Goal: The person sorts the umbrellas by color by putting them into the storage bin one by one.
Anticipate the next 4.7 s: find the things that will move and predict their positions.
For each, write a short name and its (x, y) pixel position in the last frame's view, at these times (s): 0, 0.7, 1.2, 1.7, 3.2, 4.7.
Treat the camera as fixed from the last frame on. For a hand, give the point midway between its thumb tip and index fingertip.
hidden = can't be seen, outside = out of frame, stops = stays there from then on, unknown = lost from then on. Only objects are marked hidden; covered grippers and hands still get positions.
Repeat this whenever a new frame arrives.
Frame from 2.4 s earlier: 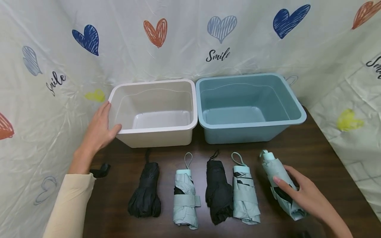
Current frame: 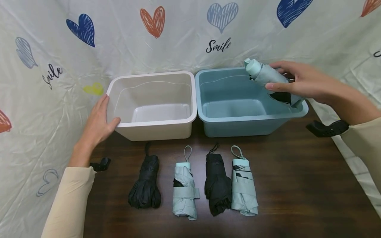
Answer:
light blue folded umbrella: (274, 83) (255, 85) (249, 90) (247, 107) stops
right hand: (273, 74) (254, 84) (250, 90) (250, 88) (263, 139) (247, 172)

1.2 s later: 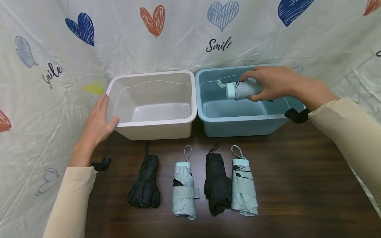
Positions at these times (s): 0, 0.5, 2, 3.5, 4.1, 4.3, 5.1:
light blue folded umbrella: (250, 89) (246, 106) stops
light blue folded umbrella with black streaks: (243, 186) (243, 186) (243, 186) (245, 187) (245, 188) (248, 186) (251, 179)
right hand: (250, 90) (251, 88) (264, 139) (247, 172) (247, 173) (253, 175) (256, 168)

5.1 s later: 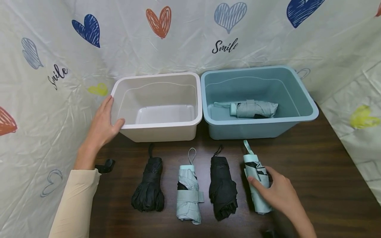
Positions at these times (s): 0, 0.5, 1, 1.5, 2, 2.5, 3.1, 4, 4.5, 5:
light blue folded umbrella with black streaks: (258, 184) (264, 180) (272, 172) (278, 157) (282, 141) (283, 134) (285, 125) (287, 104) (284, 96) (275, 88)
right hand: (262, 172) (270, 168) (276, 160) (282, 144) (285, 132) (286, 125) (287, 118) (290, 94) (284, 86) (279, 79)

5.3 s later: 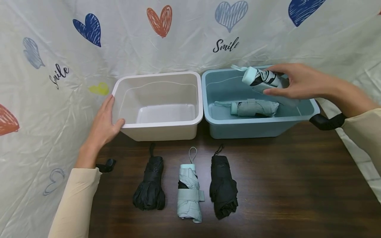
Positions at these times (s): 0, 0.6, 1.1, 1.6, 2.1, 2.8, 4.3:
light blue folded umbrella with black streaks: (270, 85) (264, 91) (263, 94) (255, 117) stops
right hand: (270, 82) (264, 92) (264, 95) (265, 92) (268, 95) (274, 101) (250, 151)

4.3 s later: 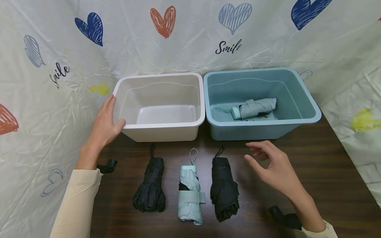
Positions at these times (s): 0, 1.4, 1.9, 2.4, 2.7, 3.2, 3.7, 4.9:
right hand: (252, 153) (227, 170) (226, 172) (226, 173) (226, 173) (228, 172) (230, 172) (234, 166)

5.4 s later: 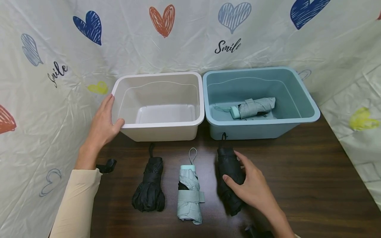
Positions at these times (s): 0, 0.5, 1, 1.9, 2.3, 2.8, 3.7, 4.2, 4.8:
black folded umbrella: (230, 180) (232, 177) (233, 173) (237, 157) (236, 144) (229, 124) (206, 101) (196, 93) (179, 93)
right hand: (234, 163) (235, 160) (236, 157) (239, 141) (238, 128) (230, 110) (204, 85) (194, 80) (177, 85)

